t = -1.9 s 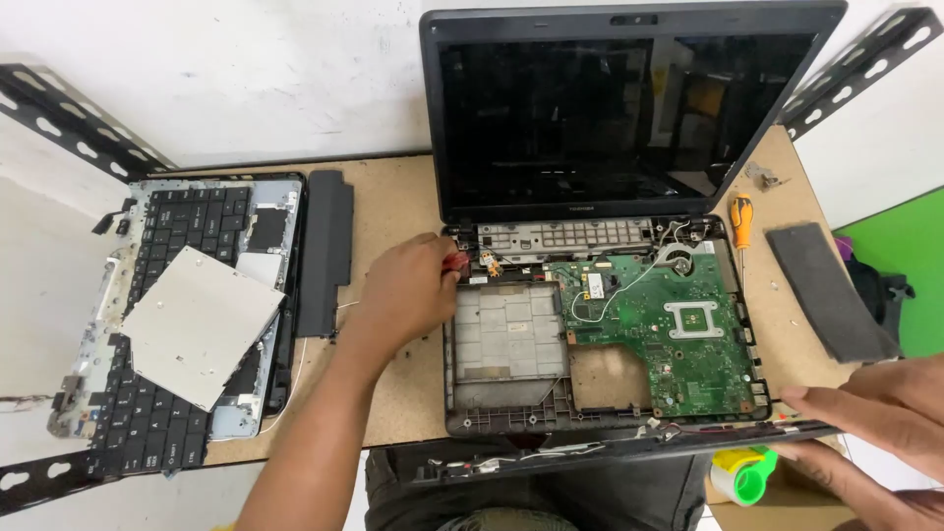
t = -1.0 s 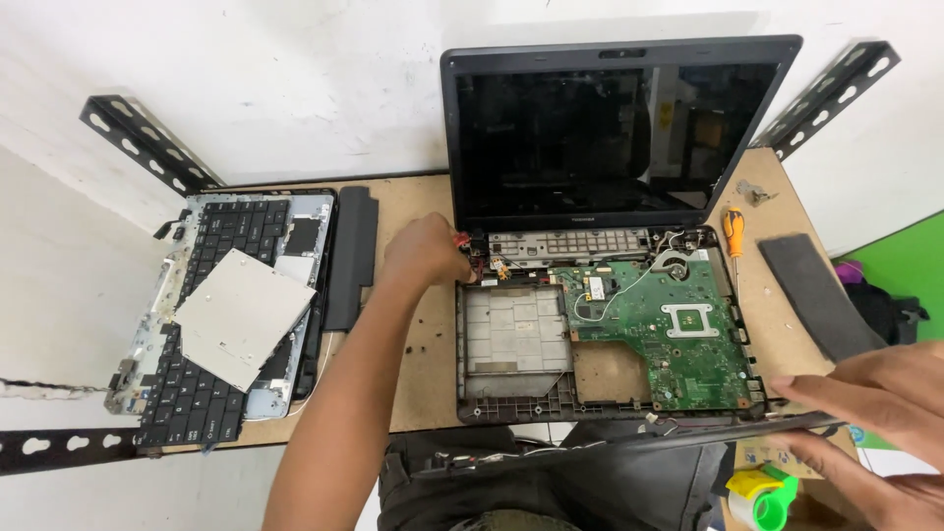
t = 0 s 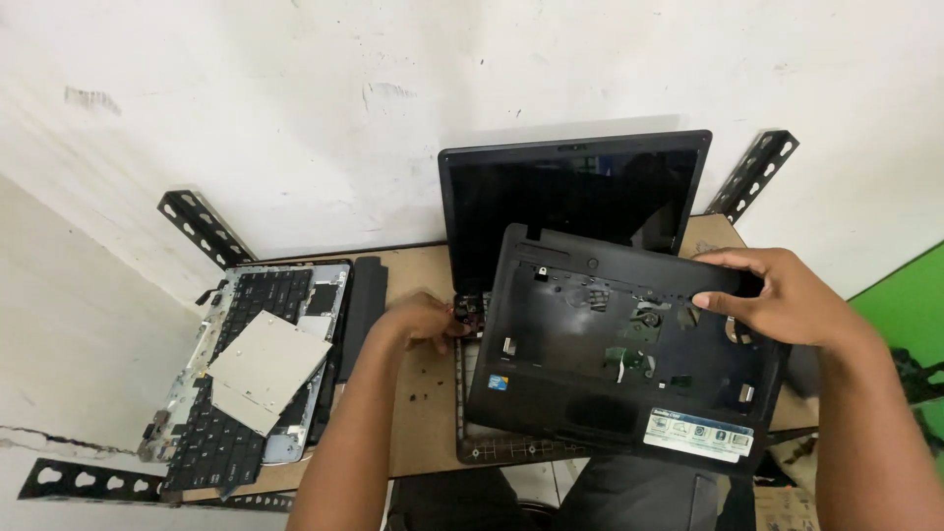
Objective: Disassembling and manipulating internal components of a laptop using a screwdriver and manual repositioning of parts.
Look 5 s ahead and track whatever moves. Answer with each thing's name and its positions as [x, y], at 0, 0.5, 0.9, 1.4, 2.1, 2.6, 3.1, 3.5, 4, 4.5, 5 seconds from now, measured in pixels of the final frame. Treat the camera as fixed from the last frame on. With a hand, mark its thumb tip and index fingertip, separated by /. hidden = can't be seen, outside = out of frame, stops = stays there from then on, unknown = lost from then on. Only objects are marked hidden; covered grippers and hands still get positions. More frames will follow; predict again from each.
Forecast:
black laptop palm rest cover: [627, 351] [636, 350] [654, 352] [649, 371] [659, 370] [666, 368] [670, 367] [671, 365] [667, 370] [666, 372] [676, 368]
red-handled screwdriver: hidden hidden hidden hidden hidden [448, 305] [488, 308] [491, 299] [491, 290] [506, 302] [505, 307]
left hand: [467, 331]/[444, 335] [467, 331]/[457, 334] [471, 329]/[456, 321] [445, 334]/[449, 330] [476, 330]/[454, 310] [476, 319]/[439, 322] [504, 319]/[476, 321] [496, 315]/[482, 318] [500, 301]/[487, 314] [492, 306]/[515, 300] [500, 316]/[510, 307]
right hand: [699, 297]/[685, 264] [701, 299]/[687, 269] [726, 306]/[709, 273] [702, 320]/[684, 296] [717, 323]/[702, 294] [733, 329]/[718, 302] [742, 332]/[728, 303] [745, 332]/[731, 303] [734, 330]/[720, 303] [732, 329]/[717, 306] [750, 335]/[741, 306]

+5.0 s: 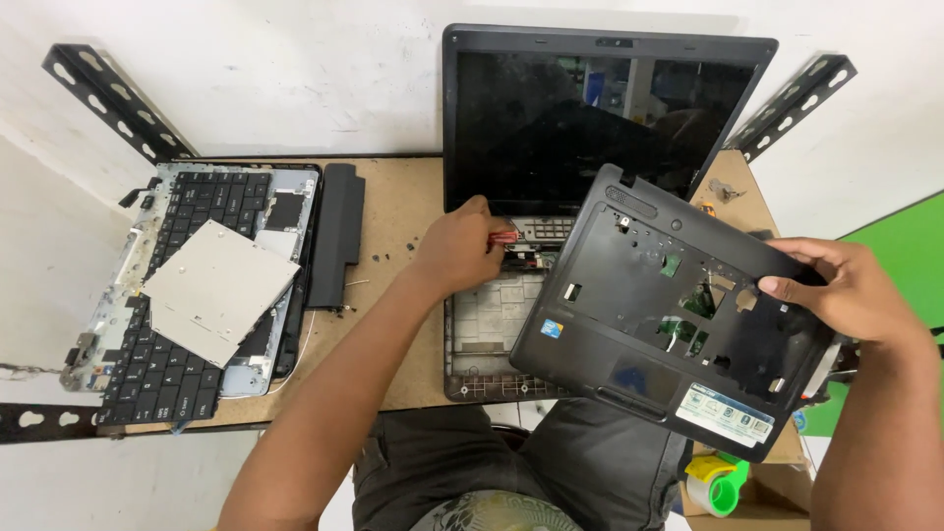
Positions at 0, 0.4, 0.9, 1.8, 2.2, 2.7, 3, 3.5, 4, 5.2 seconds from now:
black laptop palm rest cover: [677, 313] [678, 312] [676, 313] [670, 321] [671, 326] [670, 325] [667, 326] [631, 342] [583, 364] [573, 364]
red-handled screwdriver: [503, 236] [510, 230] [513, 233] [520, 236] [515, 251] [527, 259] [520, 253] [447, 226] [447, 264] [367, 229]
left hand: [497, 246]/[508, 236] [505, 233]/[516, 235] [509, 240]/[505, 252] [514, 238]/[523, 237] [515, 249]/[518, 238] [523, 266]/[517, 241] [520, 254]/[509, 257] [463, 223]/[461, 239] [452, 269]/[456, 258] [386, 227]/[401, 210]
right hand: [764, 285]/[758, 253] [769, 288]/[761, 256] [767, 285]/[761, 252] [748, 282]/[735, 249] [745, 284]/[733, 250] [740, 281]/[729, 252] [741, 283]/[730, 251] [693, 287]/[671, 259] [613, 288]/[600, 260] [537, 238]/[522, 231]

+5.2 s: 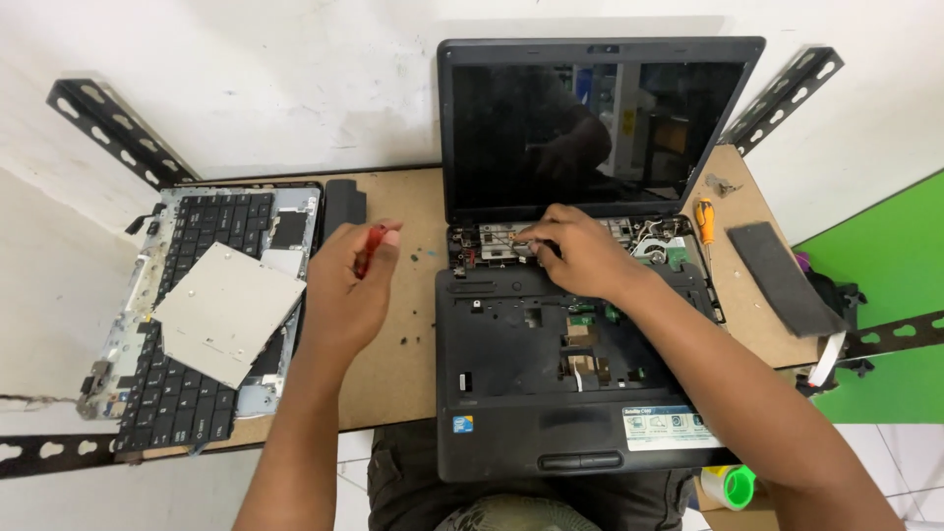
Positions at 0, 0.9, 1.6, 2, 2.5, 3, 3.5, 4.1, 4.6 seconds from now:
red-handled screwdriver: [370, 246] [528, 227] [589, 241] [588, 245] [531, 301] [528, 321] [538, 312] [562, 309] [572, 310]
left hand: [389, 243]/[403, 225] [416, 262]/[436, 251] [407, 319]/[415, 312] [393, 286]/[397, 280] [430, 287]/[446, 281] [421, 288]/[436, 283] [398, 297]/[403, 295] [393, 351]/[405, 340] [403, 342]/[408, 341]
right hand: [537, 244]/[522, 238] [508, 249]/[504, 231] [568, 254]/[565, 241] [565, 260]/[563, 242] [500, 306]/[517, 297] [500, 319]/[517, 318] [508, 314]/[526, 312] [531, 309]/[547, 305] [542, 309]/[558, 306]

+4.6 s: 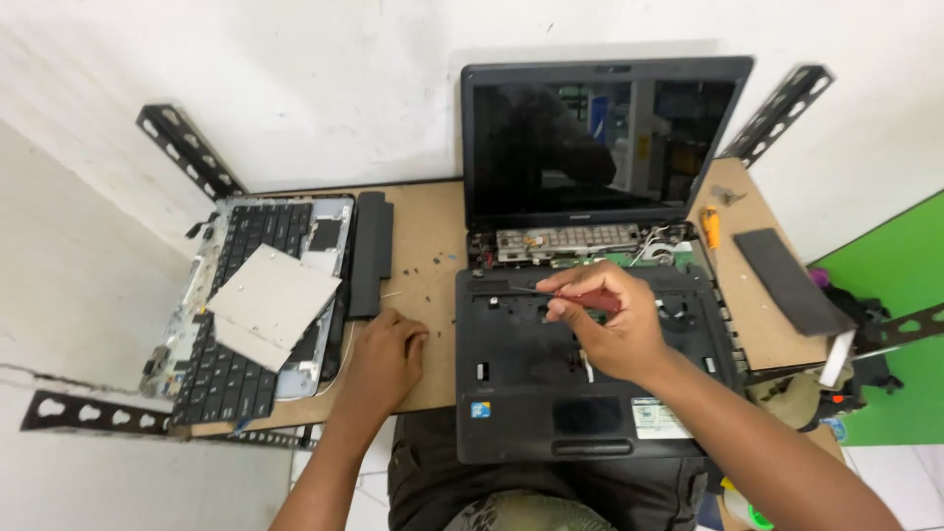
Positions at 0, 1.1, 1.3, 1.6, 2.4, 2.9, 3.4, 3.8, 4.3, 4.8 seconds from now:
red-handled screwdriver: [575, 298] [563, 331] [565, 333] [567, 337] [598, 270] [621, 243] [620, 226] [604, 221] [608, 218] [610, 217]
left hand: [422, 338]/[426, 338] [486, 342]/[481, 335] [490, 342]/[484, 337] [497, 354]/[490, 345] [530, 285]/[526, 271] [550, 249]/[550, 236] [538, 254]/[533, 244] [541, 261]/[532, 248] [523, 246]/[538, 238] [523, 245]/[531, 246]
right hand: [547, 298]/[563, 295] [543, 341]/[557, 332] [543, 344]/[554, 333] [545, 350]/[553, 340] [571, 274]/[583, 265] [599, 239]/[606, 238] [599, 220]/[607, 221] [582, 217]/[591, 218] [588, 211]/[594, 216] [593, 210]/[599, 215]

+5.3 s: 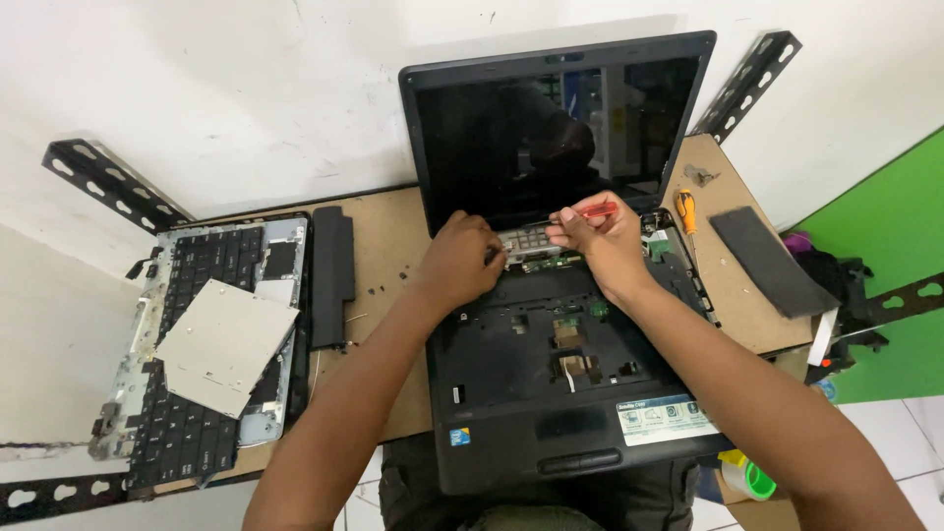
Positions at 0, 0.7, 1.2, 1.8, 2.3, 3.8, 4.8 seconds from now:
red-handled screwdriver: [584, 212] [587, 212] [586, 213] [586, 214] [587, 216] [580, 219] [560, 223]
right hand: [562, 208]/[571, 212] [564, 207]/[573, 211] [564, 210]/[572, 212] [563, 211]/[570, 214] [565, 211]/[571, 214] [556, 217]/[564, 218] [537, 224]/[545, 223]

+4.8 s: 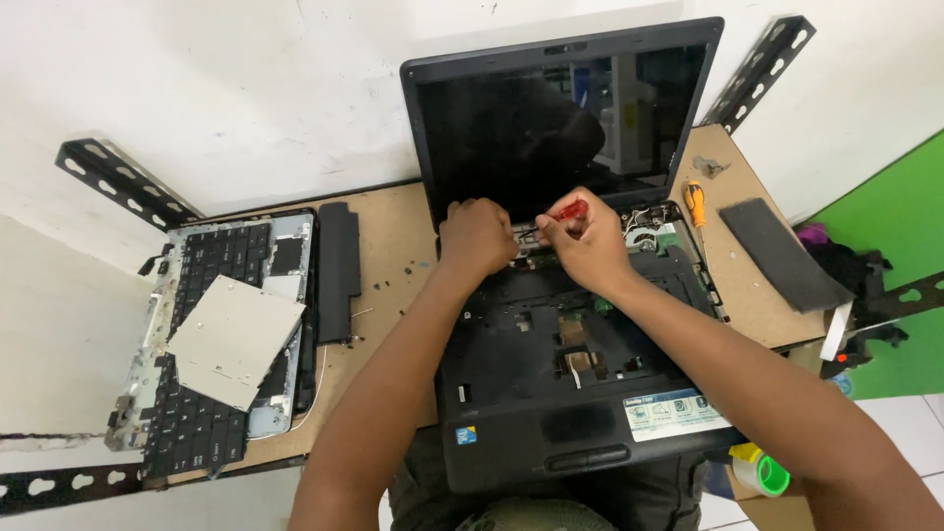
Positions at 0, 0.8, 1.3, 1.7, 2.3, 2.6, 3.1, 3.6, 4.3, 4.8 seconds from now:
red-handled screwdriver: [563, 215] [555, 213] [549, 208] [539, 205] [529, 205] [528, 202] [527, 204] [526, 221] [520, 219] [514, 223]
right hand: [540, 216]/[548, 215] [535, 213]/[545, 214] [530, 212]/[540, 210] [522, 213]/[538, 213] [509, 215]/[538, 214] [508, 213]/[538, 211] [506, 214]/[538, 213] [530, 213]/[513, 205] [512, 210]/[528, 214] [517, 218]/[521, 217]

